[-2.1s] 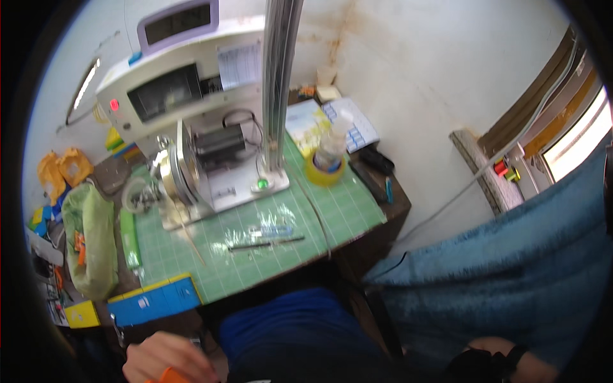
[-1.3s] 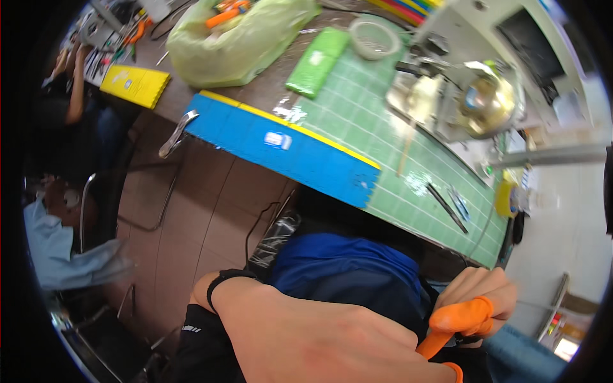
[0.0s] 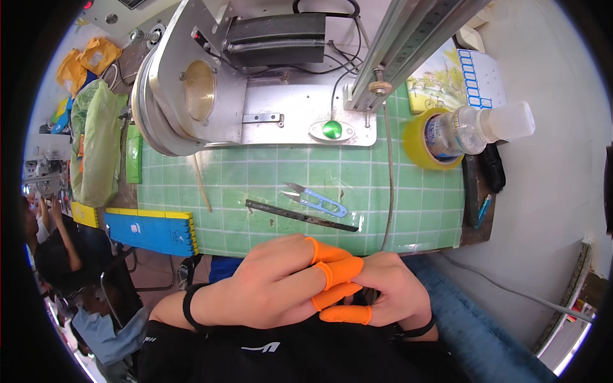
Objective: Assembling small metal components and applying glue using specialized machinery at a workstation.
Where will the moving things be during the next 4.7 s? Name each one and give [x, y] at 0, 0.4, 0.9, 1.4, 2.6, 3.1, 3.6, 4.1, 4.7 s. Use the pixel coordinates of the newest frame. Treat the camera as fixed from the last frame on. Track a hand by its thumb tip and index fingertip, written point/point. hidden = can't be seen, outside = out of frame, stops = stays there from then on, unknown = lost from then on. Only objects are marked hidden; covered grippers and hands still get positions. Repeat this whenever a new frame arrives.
left hand: [341, 289]/[349, 265] [313, 301]/[308, 276] [156, 302]/[150, 282] [39, 189]/[81, 178] [112, 100]/[133, 86] [109, 29]/[177, 1] [144, 108]/[151, 92] [138, 255]/[134, 245] [128, 155]/[114, 134]
right hand: [327, 320]/[325, 289] [310, 314]/[310, 304] [294, 252]/[288, 232] [284, 237]/[284, 223] [165, 120]/[166, 111] [171, 103]/[172, 97] [179, 85]/[181, 75] [177, 202]/[183, 208] [154, 173]/[162, 139]

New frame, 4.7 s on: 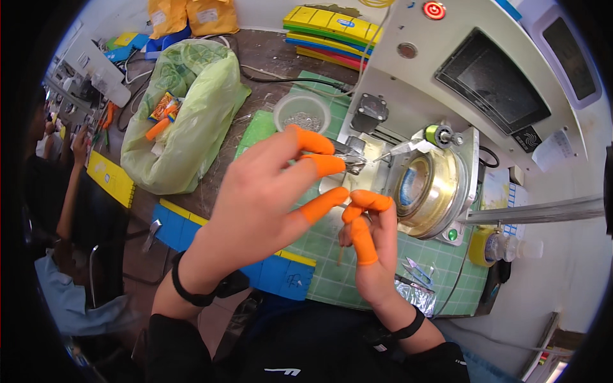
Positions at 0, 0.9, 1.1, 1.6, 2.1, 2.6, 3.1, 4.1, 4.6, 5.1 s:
left hand: [332, 197]/[335, 167] [355, 200]/[357, 189] [322, 245]/[322, 234] [331, 360]/[333, 346] [402, 364]/[378, 342] [422, 348]/[391, 331] [443, 343]/[437, 317] [335, 186]/[348, 150] [401, 185]/[400, 173] [290, 149]/[304, 141]
right hand: [347, 225]/[355, 194] [362, 244]/[351, 233] [381, 262]/[363, 258] [547, 239]/[555, 238] [542, 268]/[538, 267] [527, 247]/[540, 242] [418, 319]/[424, 309] [446, 199]/[445, 189] [437, 189]/[442, 177] [453, 211]/[461, 205]

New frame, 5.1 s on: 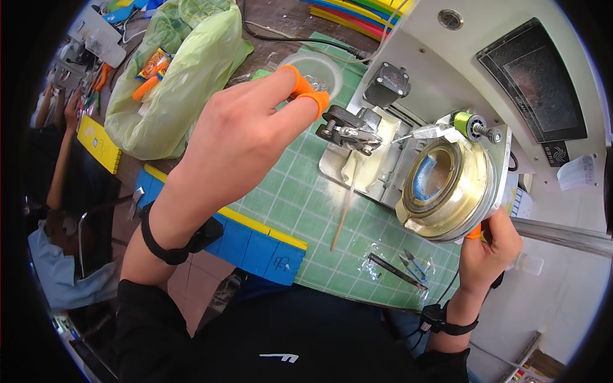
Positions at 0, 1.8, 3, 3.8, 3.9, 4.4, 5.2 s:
left hand: [288, 115]/[306, 106] [292, 115]/[303, 98] [412, 75]/[414, 76] [484, 99]/[479, 112] [473, 109]/[476, 112] [378, 105]/[397, 100] [290, 194]/[335, 149]
right hand: [465, 210]/[475, 206] [475, 243]/[481, 236] [385, 158]/[384, 148] [388, 151]/[388, 138] [392, 144]/[393, 127] [387, 137]/[390, 118] [387, 123]/[388, 119]

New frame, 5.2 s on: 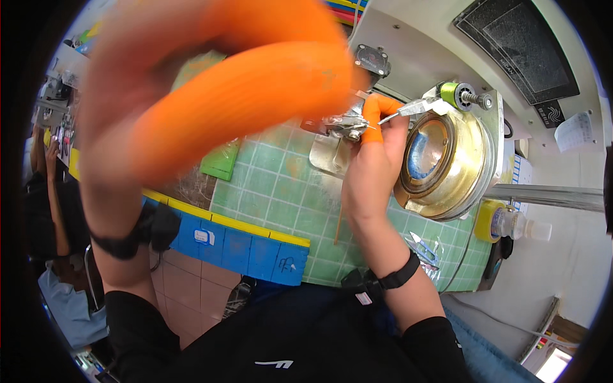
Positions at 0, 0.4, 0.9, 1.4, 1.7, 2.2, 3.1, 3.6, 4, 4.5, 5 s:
wooden glue stick: [339, 226] [339, 226] [339, 226] [352, 178] [383, 210] [394, 209] [348, 211] stops
left hand: [272, 202]/[314, 143] [347, 106]/[352, 84] [332, 263]/[338, 253] [322, 248]/[327, 237] [323, 250]/[329, 242] [325, 254]/[333, 243] [323, 263]/[330, 263] [324, 79]/[332, 79] [322, 69]/[334, 68] [294, 80]/[310, 56] [221, 69]/[246, 48]
right hand: [369, 106]/[369, 102] [366, 127]/[367, 114] [351, 240]/[337, 219] [354, 197]/[358, 160] [380, 266]/[384, 240] [386, 270]/[393, 245] [485, 245]/[491, 222] [490, 234]/[494, 219] [493, 240]/[486, 231] [493, 243]/[484, 238] [505, 377]/[492, 368]

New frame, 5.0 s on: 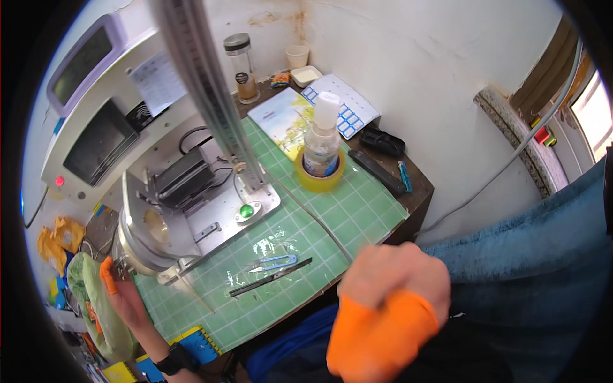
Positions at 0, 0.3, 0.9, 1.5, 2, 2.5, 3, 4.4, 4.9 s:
left hand: [106, 279]/[105, 262] [103, 282]/[103, 263] [102, 287]/[102, 266] [105, 283]/[107, 263] [110, 282]/[108, 264] [116, 275]/[115, 265] [111, 270]/[111, 260] [114, 264]/[112, 254] [115, 260]/[116, 251]
right hand: [405, 364]/[357, 356] [438, 294]/[384, 310] [528, 143]/[521, 138] [467, 130]/[464, 110] [492, 139]/[487, 117] [510, 135]/[496, 107] [497, 120]/[469, 95] [508, 124]/[488, 96] unknown

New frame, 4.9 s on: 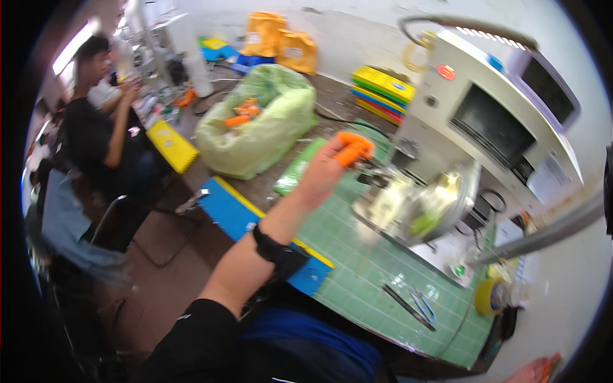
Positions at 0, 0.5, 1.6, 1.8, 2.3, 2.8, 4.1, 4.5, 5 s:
blue thread snips: [423, 305] [423, 305] [429, 302] [374, 291] [399, 208] [398, 206] hidden [426, 303] [410, 269]
left hand: [358, 149]/[367, 146] [363, 150]/[372, 147] [396, 173]/[394, 173] [393, 170]/[393, 172] [393, 176]/[394, 175] [392, 177]/[393, 175] [302, 181]/[298, 166] [243, 214]/[248, 190] [347, 311]/[378, 300]

